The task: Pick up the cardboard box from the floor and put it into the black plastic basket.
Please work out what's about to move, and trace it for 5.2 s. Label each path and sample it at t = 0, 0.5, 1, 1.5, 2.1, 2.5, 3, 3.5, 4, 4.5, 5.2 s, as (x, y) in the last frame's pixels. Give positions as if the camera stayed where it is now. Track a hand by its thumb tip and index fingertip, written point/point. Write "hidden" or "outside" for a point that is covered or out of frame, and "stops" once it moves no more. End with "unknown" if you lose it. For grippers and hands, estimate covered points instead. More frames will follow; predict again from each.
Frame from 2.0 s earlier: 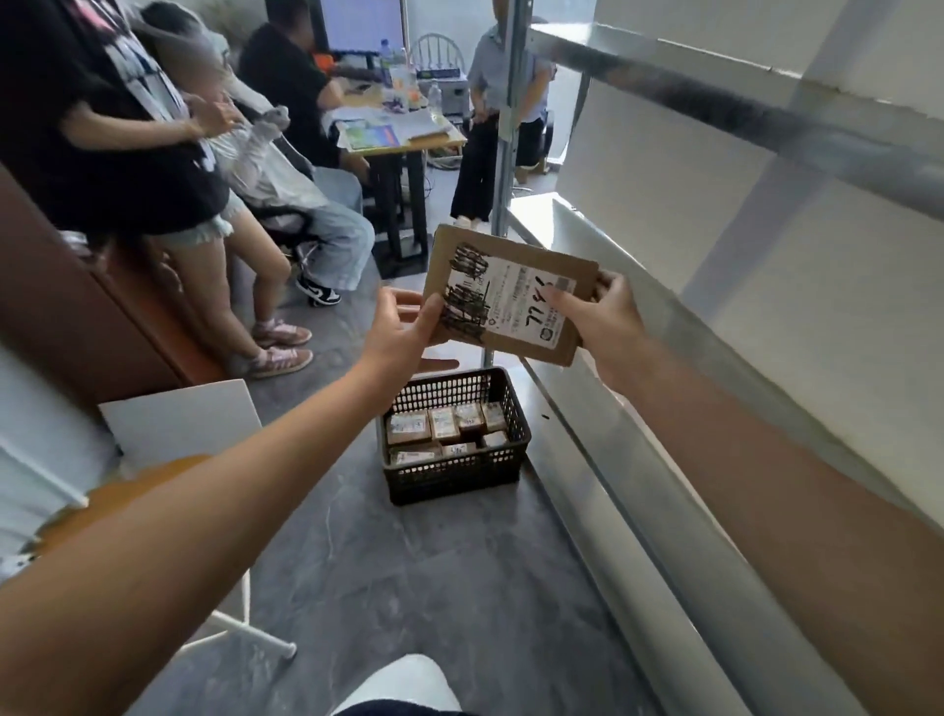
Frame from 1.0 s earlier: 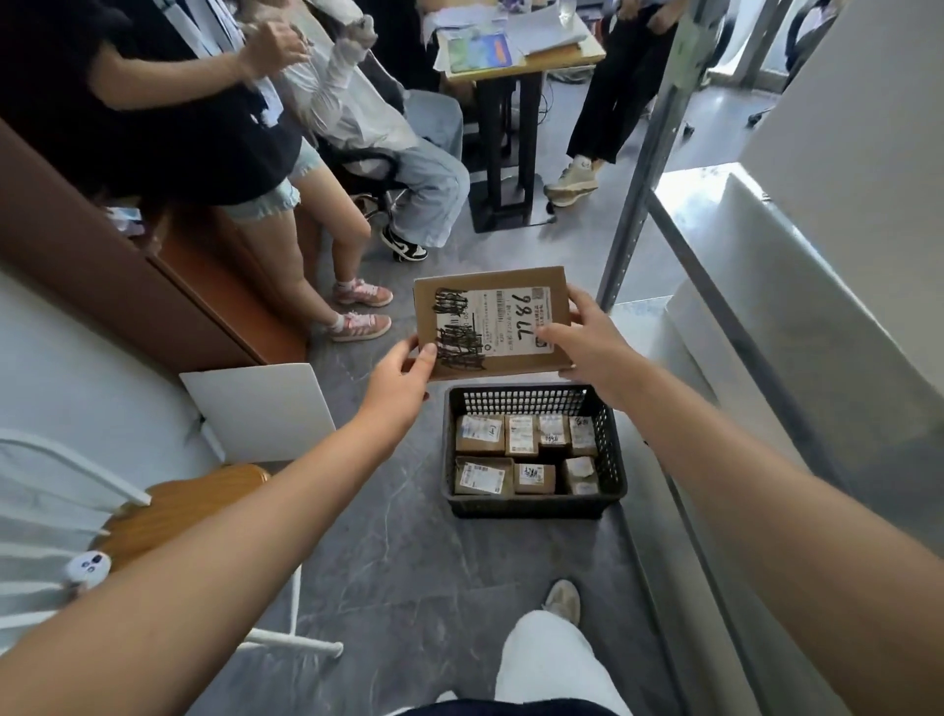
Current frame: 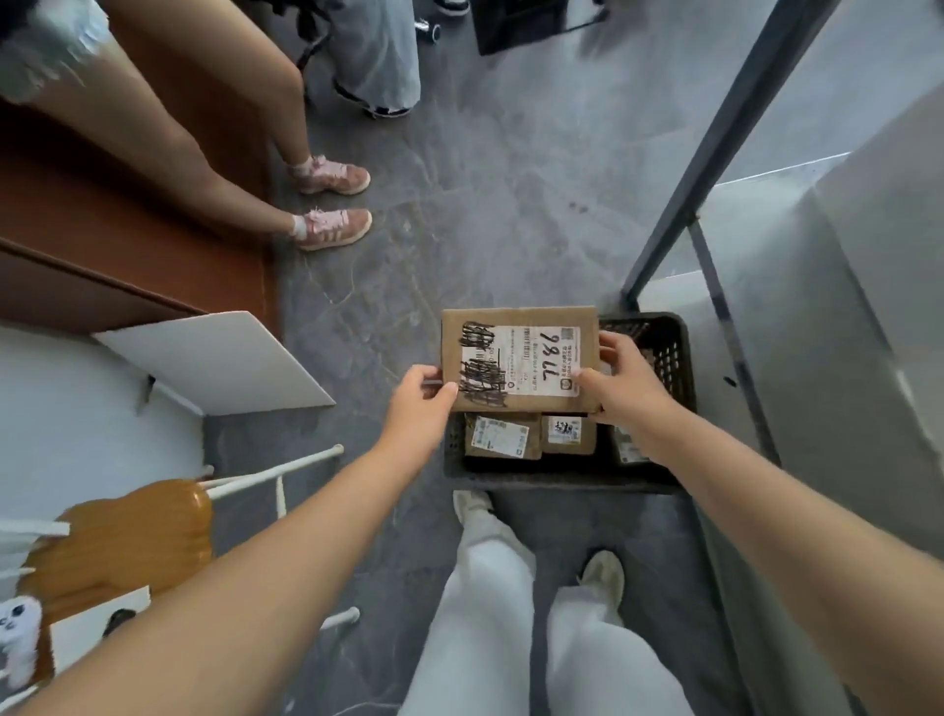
cardboard box with scribbled label: (521, 359) (511, 375) (493, 364) (509, 380) stops
left hand: (452, 385)/(446, 377) (472, 392)/(476, 395) (486, 396)/(478, 369) (501, 329)/(496, 300) unknown
right hand: (573, 371)/(590, 334) (543, 387)/(555, 365) (519, 385)/(531, 359) (511, 323)/(535, 279) unknown

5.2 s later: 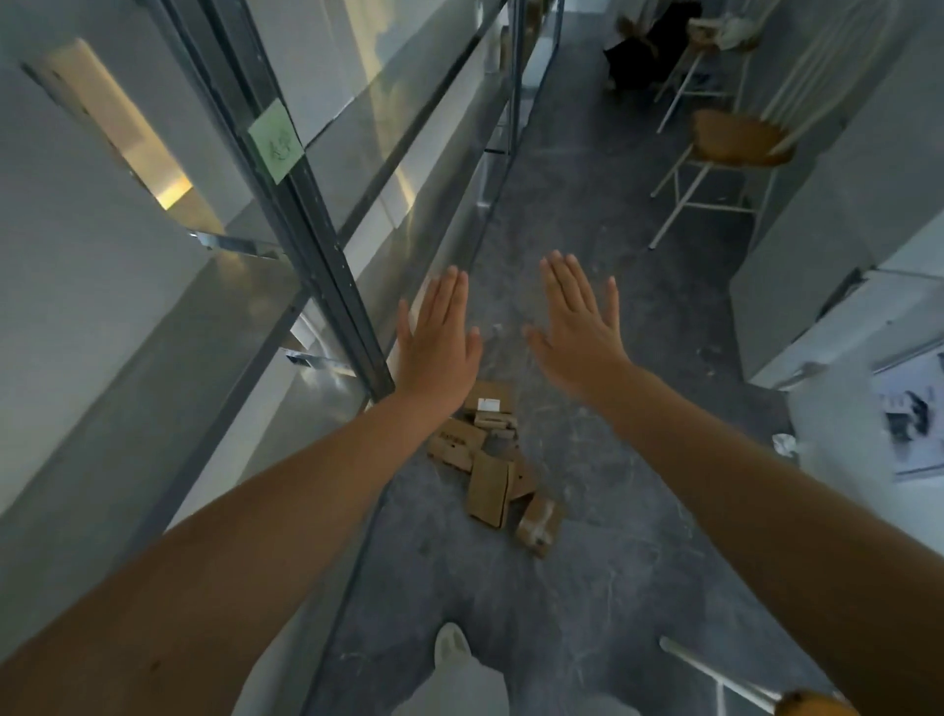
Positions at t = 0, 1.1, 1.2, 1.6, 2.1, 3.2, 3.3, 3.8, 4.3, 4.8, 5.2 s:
small taped cardboard box with barcode label: (540, 524) (540, 524) (540, 524) (557, 521) (550, 316) hidden hidden hidden hidden hidden hidden
left hand: (470, 325)/(457, 270) (514, 534)/(505, 535) (513, 534)/(513, 546) (530, 521)/(538, 535) (504, 332)/(518, 334) unknown
right hand: (532, 322)/(552, 257) (565, 494)/(564, 485) (552, 499)/(554, 497) (564, 489)/(567, 499) (581, 280)/(578, 298) unknown

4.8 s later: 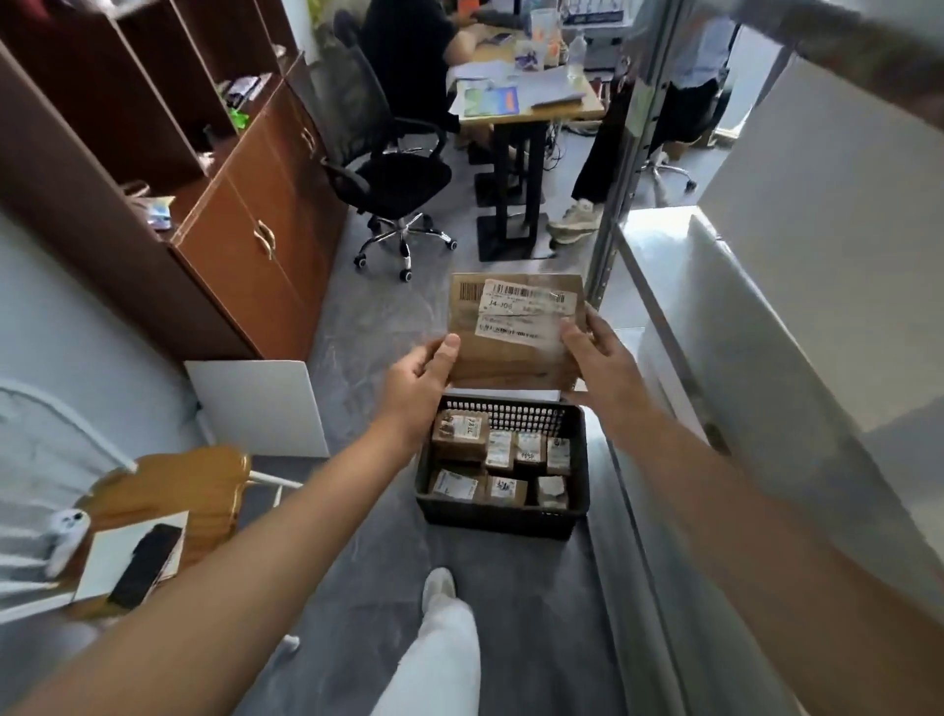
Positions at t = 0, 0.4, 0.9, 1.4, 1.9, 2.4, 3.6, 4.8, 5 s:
small taped cardboard box with barcode label: (516, 331) (458, 307) (468, 373) (467, 452) (454, 453) (457, 412) hidden hidden hidden
left hand: (456, 339)/(464, 345) (428, 331)/(418, 294) (442, 397)/(441, 381) (450, 460)/(447, 445) (450, 468)/(432, 448) (456, 356)/(448, 344) outside unknown
right hand: (560, 323)/(566, 300) (497, 323)/(512, 301) (495, 393)/(504, 370) (487, 465)/(494, 449) (461, 473)/(480, 463) (483, 371)/(489, 344) (587, 30)/outside unknown

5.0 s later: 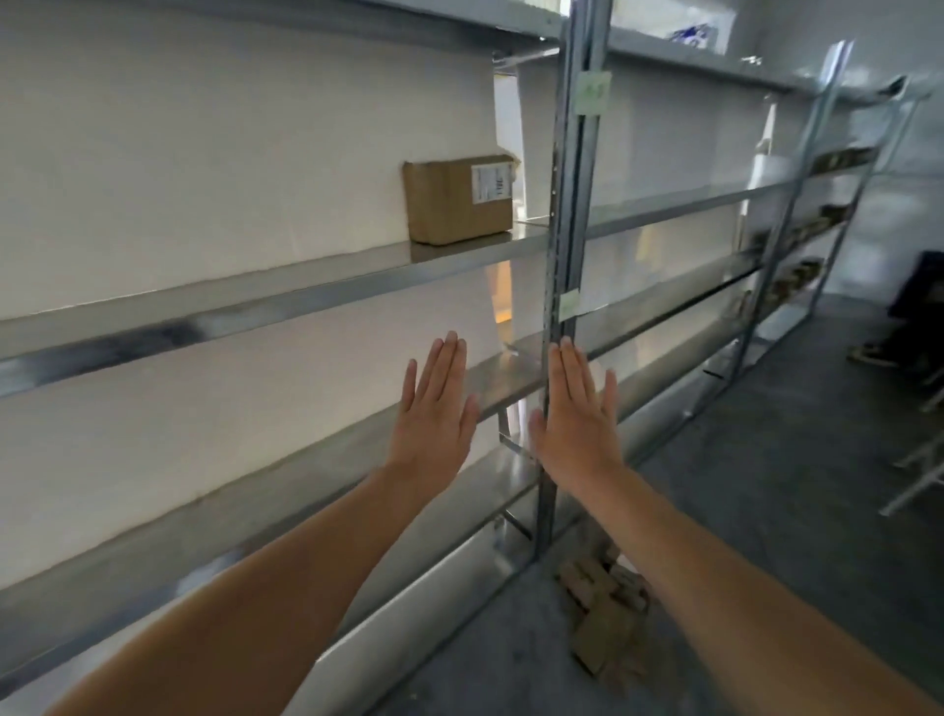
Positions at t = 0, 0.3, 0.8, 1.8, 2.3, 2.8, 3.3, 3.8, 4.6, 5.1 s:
flat cardboard box labeled 7786: (603, 635) (603, 635) (603, 635) (603, 635) (603, 635) (602, 636) (599, 601) (616, 450) (581, 380) (437, 489)
left hand: (471, 393)/(456, 343) (574, 399)/(563, 357) (602, 394)/(600, 362) (662, 437)/(651, 421) (592, 549)/(580, 542) (574, 658)/(572, 671) (594, 635)/(590, 642) (583, 462)/(580, 455) (543, 391)/(527, 373) (413, 565)/(347, 514)
right hand: (534, 403)/(561, 341) (641, 438)/(669, 384) (665, 421)/(694, 378) (715, 468)/(730, 445) (654, 554)/(657, 536) (617, 608)/(618, 616) (615, 570)/(612, 583) (657, 445)/(652, 453) (623, 380)/(611, 368) (477, 448)/(449, 428)

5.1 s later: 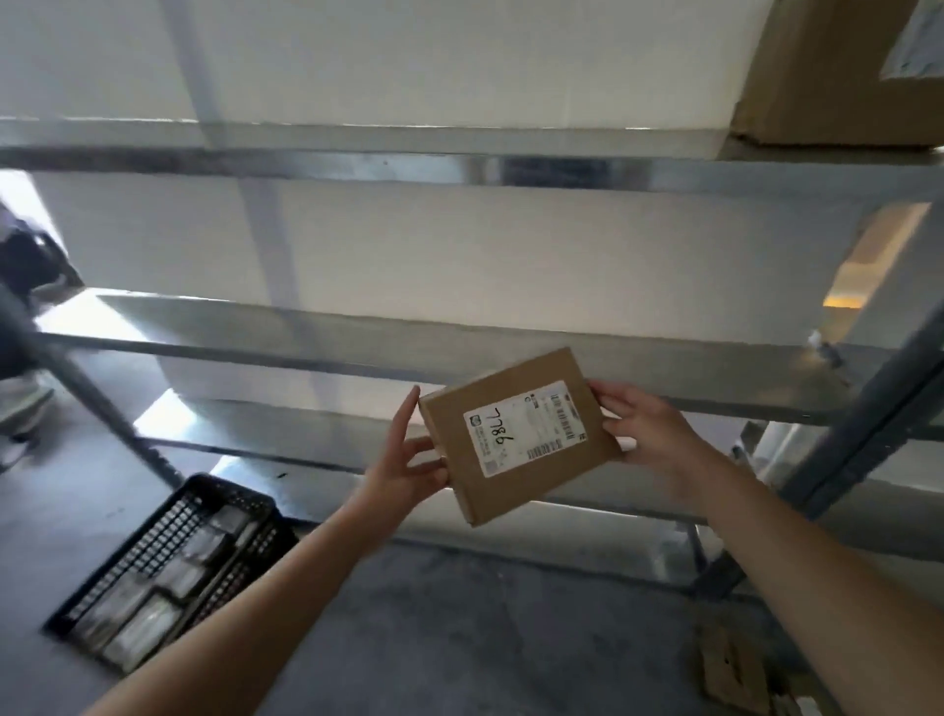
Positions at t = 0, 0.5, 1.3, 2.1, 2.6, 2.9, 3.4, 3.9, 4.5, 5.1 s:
flat cardboard box labeled 7786: (519, 434) (221, 386) (106, 366) outside (67, 477) (131, 512) (180, 558) (181, 565) (43, 489) hidden
left hand: (449, 480)/(422, 394) (220, 483)/(151, 441) (79, 439)/(71, 441) outside (50, 523)/(45, 520) (111, 547)/(101, 541) (175, 584)/(161, 587) (178, 568)/(172, 573) outside outside
right hand: (607, 428)/(586, 385) (295, 373)/(330, 352) (158, 362)/(136, 354) (58, 420)/(58, 409) (105, 464)/(110, 449) (155, 501)/(160, 486) (196, 543)/(194, 530) (191, 563)/(185, 555) (14, 419)/(10, 399) outside

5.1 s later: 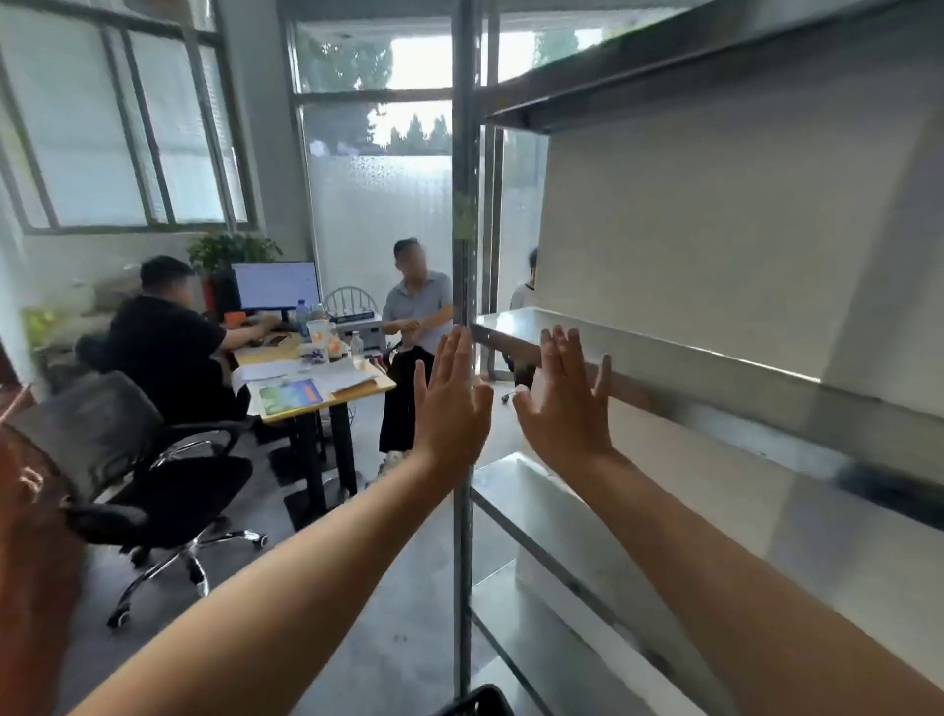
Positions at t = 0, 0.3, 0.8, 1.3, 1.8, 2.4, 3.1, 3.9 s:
left hand: (480, 373)/(465, 323) (794, 306)/(777, 236) unknown
right hand: (521, 380)/(548, 325) (819, 321)/(882, 238) unknown

